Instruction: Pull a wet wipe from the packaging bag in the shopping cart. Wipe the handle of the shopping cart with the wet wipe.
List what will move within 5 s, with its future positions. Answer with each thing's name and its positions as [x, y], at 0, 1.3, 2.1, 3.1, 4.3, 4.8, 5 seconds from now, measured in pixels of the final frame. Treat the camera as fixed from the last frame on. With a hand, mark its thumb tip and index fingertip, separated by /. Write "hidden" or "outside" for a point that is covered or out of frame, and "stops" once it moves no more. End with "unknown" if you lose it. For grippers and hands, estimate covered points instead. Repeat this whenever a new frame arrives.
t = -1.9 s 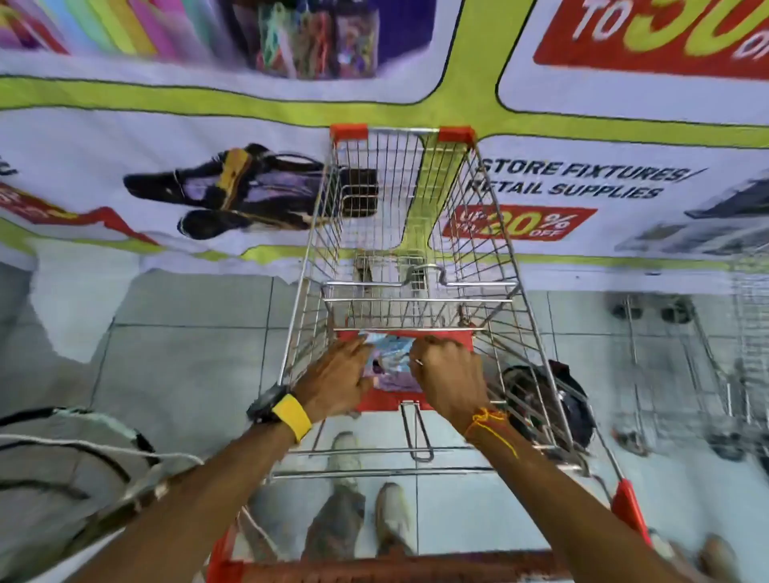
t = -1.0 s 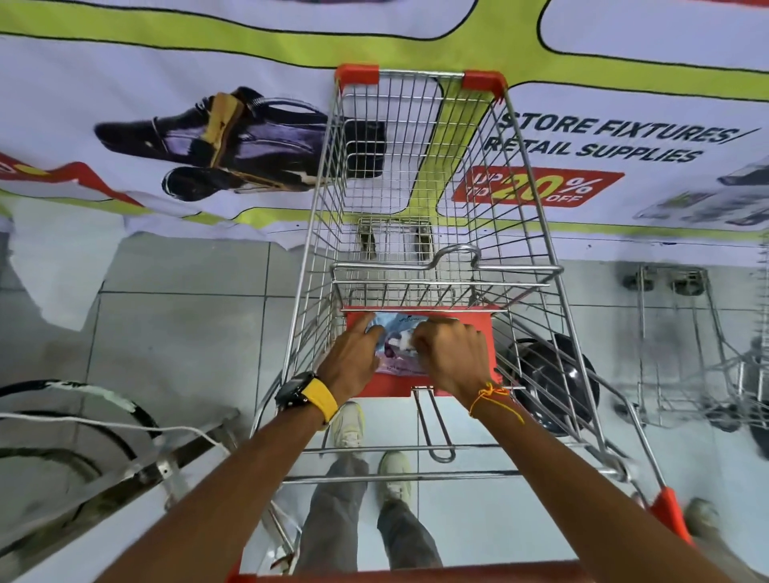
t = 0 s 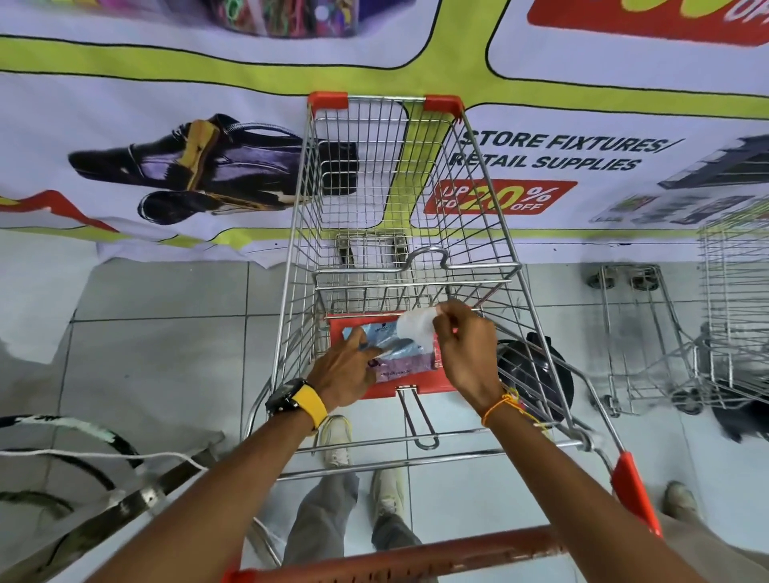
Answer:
white wet wipe: [417, 327] [513, 537] [485, 581] [436, 565] [593, 543] [410, 561] [380, 566]
left hand: [374, 371]/[384, 345] [434, 483]/[442, 504] [427, 569]/[451, 567] [279, 517]/[297, 477] [271, 526]/[282, 473] [280, 524]/[288, 468] [274, 520]/[282, 463]
right hand: [442, 314]/[432, 318] [538, 504]/[546, 513] [524, 539]/[523, 527] [381, 578]/[379, 540] [554, 531]/[545, 506] [360, 568]/[358, 540] [338, 573]/[337, 544]

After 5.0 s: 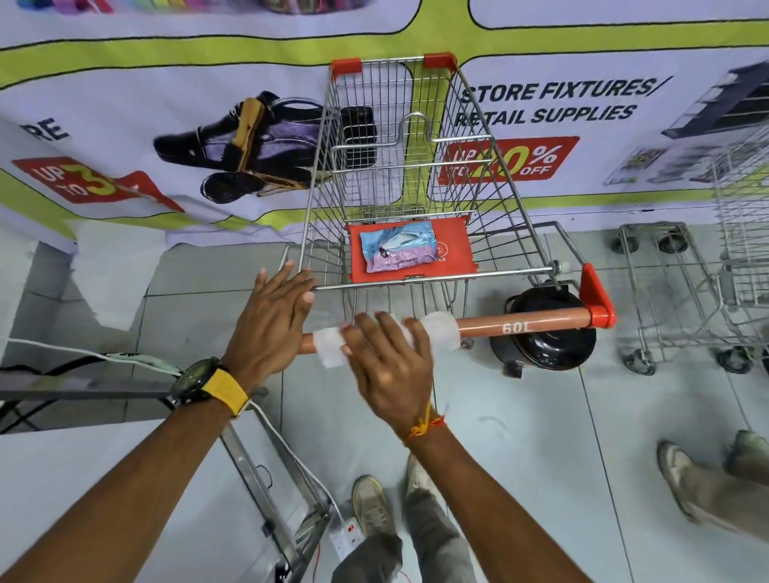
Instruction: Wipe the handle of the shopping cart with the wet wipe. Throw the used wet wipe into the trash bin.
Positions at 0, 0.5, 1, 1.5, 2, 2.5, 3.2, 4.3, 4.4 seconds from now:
white wet wipe: [387, 338] [552, 317] [373, 331] [542, 314] [357, 330] [534, 315] [371, 329] [699, 282] [689, 295]
left hand: [307, 291]/[313, 277] [312, 291]/[317, 278] [303, 287]/[310, 274] [297, 281]/[306, 275] [282, 270]/[303, 274] [292, 277]/[307, 276] [293, 280]/[300, 272] [571, 195]/[558, 174] [601, 205]/[595, 183]
right hand: [355, 339]/[353, 321] [522, 307]/[509, 305] [343, 332]/[339, 318] [505, 304]/[495, 297] [321, 334]/[320, 316] [491, 319]/[491, 301] [343, 333]/[337, 316] [696, 285]/[708, 289] [716, 296]/[714, 312]

